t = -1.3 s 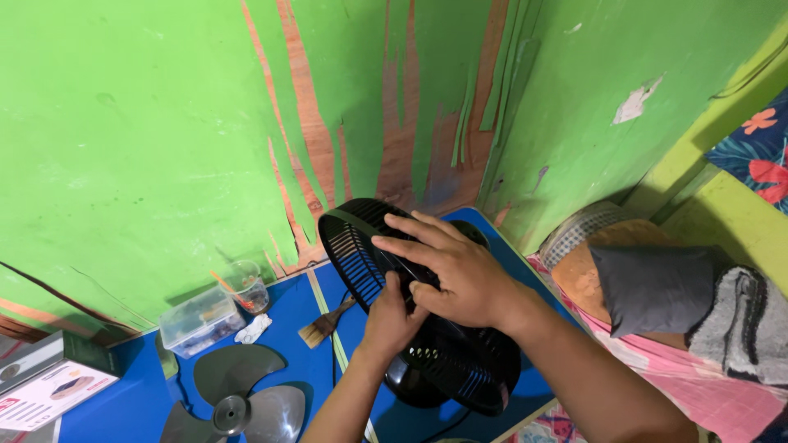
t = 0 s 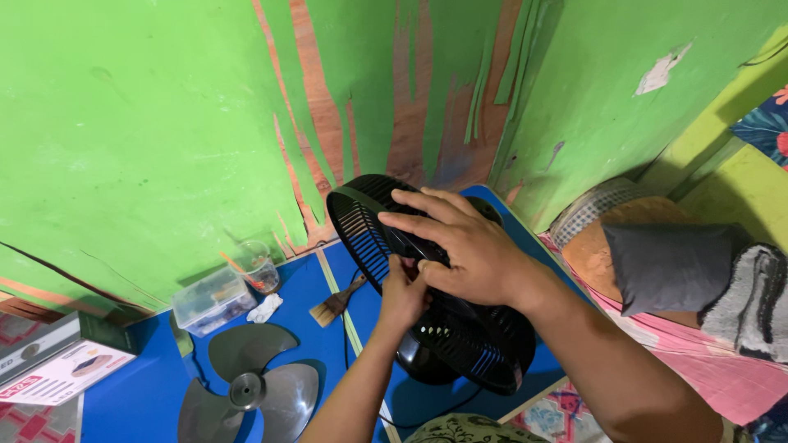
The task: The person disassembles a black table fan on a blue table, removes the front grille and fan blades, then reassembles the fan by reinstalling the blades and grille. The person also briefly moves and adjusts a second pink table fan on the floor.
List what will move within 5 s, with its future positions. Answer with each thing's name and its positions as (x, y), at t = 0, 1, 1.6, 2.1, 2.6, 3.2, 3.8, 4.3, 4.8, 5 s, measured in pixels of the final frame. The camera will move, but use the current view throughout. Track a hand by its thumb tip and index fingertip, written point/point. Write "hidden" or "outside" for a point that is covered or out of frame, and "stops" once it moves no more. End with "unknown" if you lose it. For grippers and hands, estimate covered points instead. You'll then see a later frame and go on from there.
black plastic grille lock nut: (410, 269) (402, 279) (426, 274) (425, 264) (432, 274) (431, 274) (423, 279) (416, 283) (370, 316) (343, 361)
left hand: (430, 267)/(414, 266) (424, 286)/(399, 263) (440, 290)/(421, 258) (442, 270)/(425, 283) (446, 289)/(423, 255) (445, 292)/(423, 254) (430, 276)/(413, 275) (435, 298)/(411, 271) (363, 323)/(373, 300) (367, 361)/(352, 347)
right hand: (430, 269)/(385, 217) (428, 268)/(383, 216) (440, 253)/(389, 210) (440, 244)/(389, 205) (438, 242)/(386, 201) (435, 241)/(383, 202) (432, 242)/(379, 202) (434, 243)/(381, 202) (440, 246)/(389, 202) (441, 248)/(391, 202)

